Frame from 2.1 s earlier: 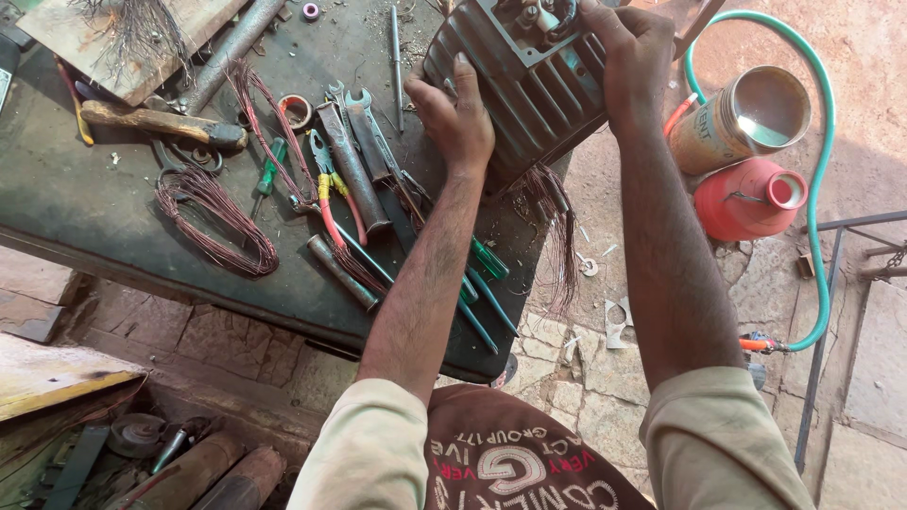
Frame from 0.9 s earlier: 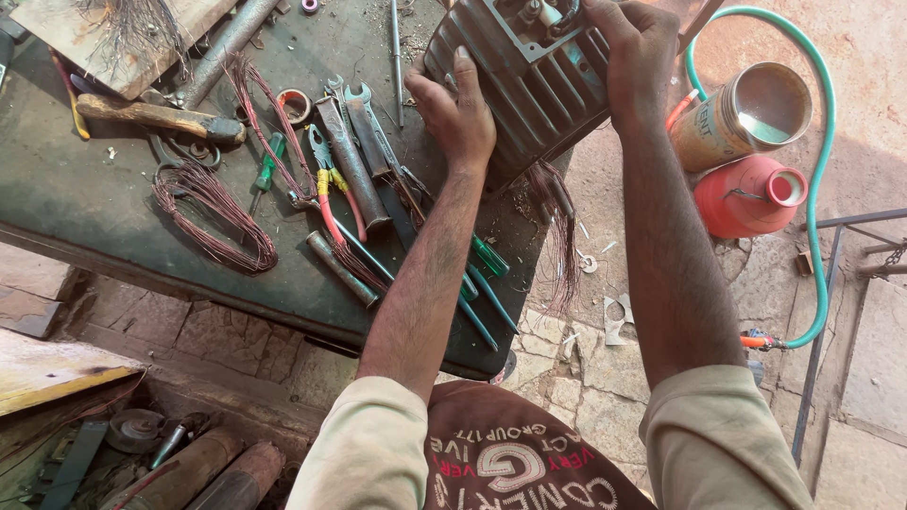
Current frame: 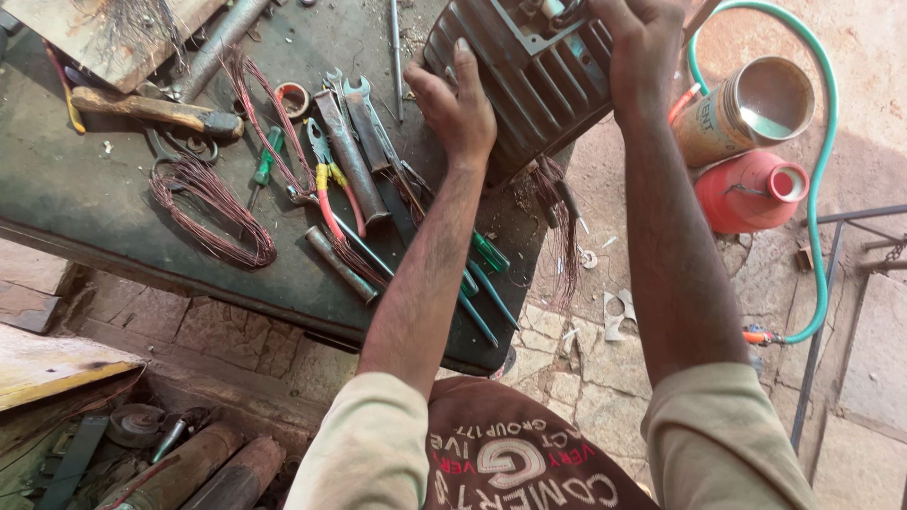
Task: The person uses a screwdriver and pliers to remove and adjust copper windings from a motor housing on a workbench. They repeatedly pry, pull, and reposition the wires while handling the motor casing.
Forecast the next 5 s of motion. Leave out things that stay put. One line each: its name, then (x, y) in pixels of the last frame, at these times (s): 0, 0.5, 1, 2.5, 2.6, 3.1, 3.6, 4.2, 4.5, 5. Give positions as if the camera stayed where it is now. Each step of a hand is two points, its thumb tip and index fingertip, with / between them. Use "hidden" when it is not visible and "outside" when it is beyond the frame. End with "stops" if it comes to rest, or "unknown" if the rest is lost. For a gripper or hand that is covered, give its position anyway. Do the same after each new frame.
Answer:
ribbed dark motor housing: (526, 67) (527, 67) (529, 66) (533, 79) (538, 75) (547, 85) (544, 80) (535, 66) (531, 66) (513, 91)
left hand: (459, 52)/(432, 52) (462, 52)/(433, 50) (464, 51)/(432, 49) (460, 59)/(433, 57) (463, 56)/(432, 55) (469, 54)/(426, 53) (465, 47)/(424, 49) (464, 38)/(421, 39) (461, 37)/(421, 38) (439, 45)/(406, 44)
right hand: outside/(590, 7) outside/(595, 7) outside/(602, 19) (607, 10)/(593, 14) (615, 8)/(613, 6) (533, 194)/(546, 170) (517, 176)/(529, 166) (521, 181)/(529, 172) (522, 176)/(530, 166) (565, 186)/(563, 168)

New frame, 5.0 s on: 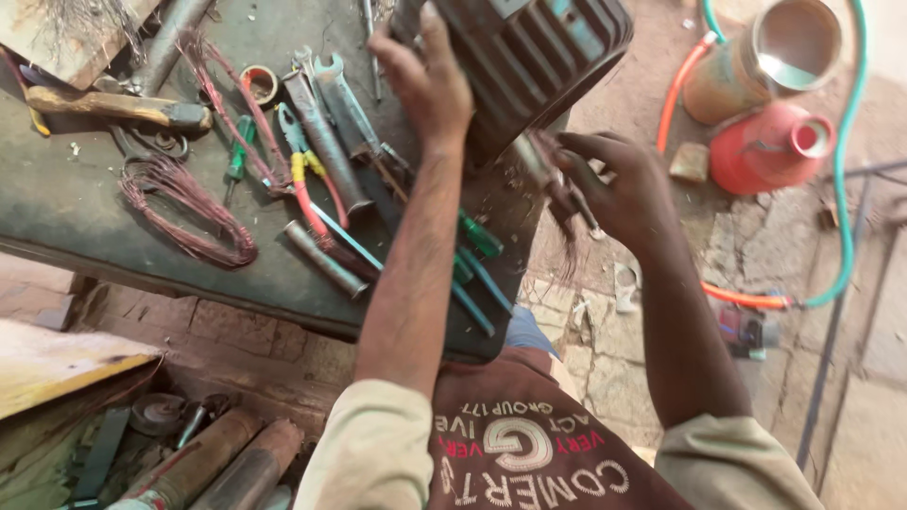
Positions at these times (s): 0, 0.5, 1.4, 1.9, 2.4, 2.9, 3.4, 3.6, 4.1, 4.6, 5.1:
ribbed dark motor housing: (513, 57) (501, 52) (501, 52) (501, 52) (501, 52) (514, 49) (536, 39) (544, 34) (569, 36) stops
copper wire bundle with white insulation strip: (558, 198) (558, 198) (558, 191) (563, 198) (564, 182) (522, 151) (533, 163) (533, 169) (547, 189) (521, 217) (546, 224)
left hand: (428, 15)/(396, 14) (449, 43)/(401, 32) (570, 164)/(548, 187) (578, 164)/(555, 187) (537, 110)/(517, 121) (576, 49)/outside (551, 37)/outside (550, 39)/outside (523, 61)/(512, 12) (550, 216)/(541, 195) (524, 200)/(546, 203)
right hand: (567, 162)/(565, 141) (624, 214)/(615, 206) (641, 210)/(626, 199) (654, 198)/(643, 184) (590, 205)/(585, 163) (544, 182)/(527, 164) (567, 169)/(559, 192) (580, 187)/(570, 210) (623, 206)/(597, 222) (563, 256)/(551, 193) (672, 169)/(658, 167)

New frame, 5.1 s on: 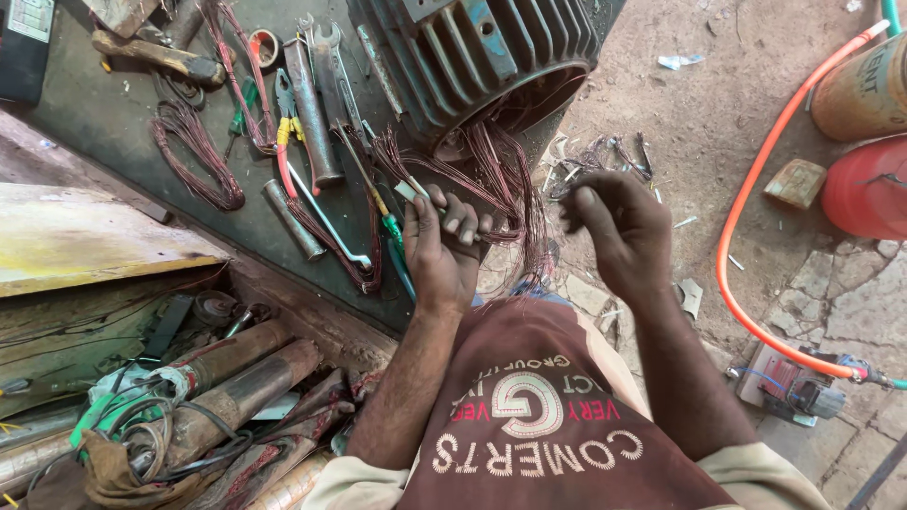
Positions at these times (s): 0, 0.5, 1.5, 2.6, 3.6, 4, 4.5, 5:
copper wire bundle with white insulation strip: (482, 227) (489, 227) (530, 221) (412, 470) (414, 479) (397, 483) (353, 440) (346, 422)
left hand: (420, 201)/(442, 207) (401, 183)/(427, 193) (488, 222)/(515, 225) (343, 486)/(388, 468) (341, 400)/(363, 389) (327, 452)/(297, 425) (391, 443)/(387, 411) (375, 427)/(378, 412)
right hand: (575, 194)/(567, 189) (522, 218)/(526, 207) (549, 209)/(536, 221) (448, 419)/(449, 445) (453, 425)/(466, 454) (405, 408)/(431, 435) (339, 416)/(355, 404) (360, 441)/(366, 414)

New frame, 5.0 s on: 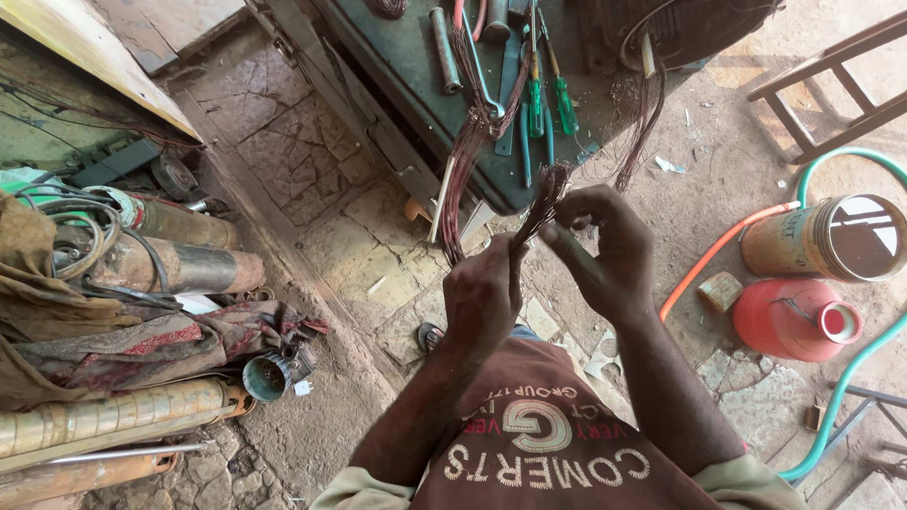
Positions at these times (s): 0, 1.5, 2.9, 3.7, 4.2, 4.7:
copper wire bundle with white insulation strip: (479, 248) (505, 252) (505, 264) (496, 277) (508, 289) (511, 292)
left hand: (522, 251)/(514, 248) (536, 285)/(525, 286) (520, 302)/(512, 299) (495, 306)/(494, 309) (489, 318)/(495, 314) (501, 326)/(497, 330)
right hand: (542, 231)/(562, 207) (582, 273)/(552, 279) (524, 292)/(514, 275) (531, 304)/(528, 307) (530, 325)/(515, 307) (528, 325)/(526, 325)

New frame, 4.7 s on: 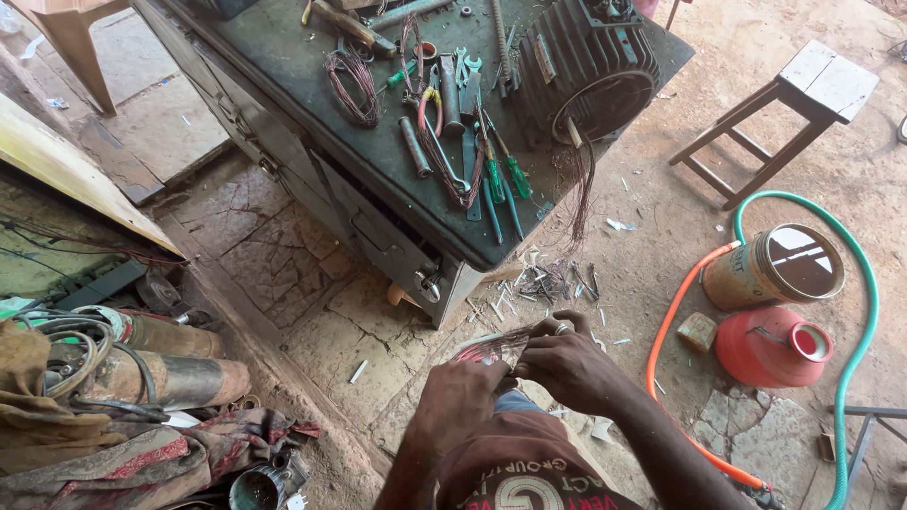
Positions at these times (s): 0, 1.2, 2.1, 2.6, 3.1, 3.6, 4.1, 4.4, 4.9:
ribbed dark motor housing: (587, 71) (587, 71) (587, 71) (587, 71) (587, 71) (541, 95) (535, 100) (538, 96) (542, 91)
copper wire bundle with white insulation strip: (499, 347) (731, 274) (747, 171) (650, 26) outside outside outside outside hidden
left hand: (494, 382)/(491, 386) (654, 283)/(670, 303) (714, 191)/(702, 181) (670, 115)/(661, 107) (616, 51)/(598, 58) (567, 70)/(557, 70) (564, 68)/(554, 74) (565, 67)/(556, 71) (571, 62)/(562, 65)
right hand: (518, 373)/(517, 375) (680, 344)/(660, 317) (731, 207)/(719, 205) (648, 61)/(638, 59) (576, 65)/(567, 79) (563, 78)/(562, 87) (560, 74)/(558, 83) (561, 78)/(556, 85) (520, 53)/(505, 43)

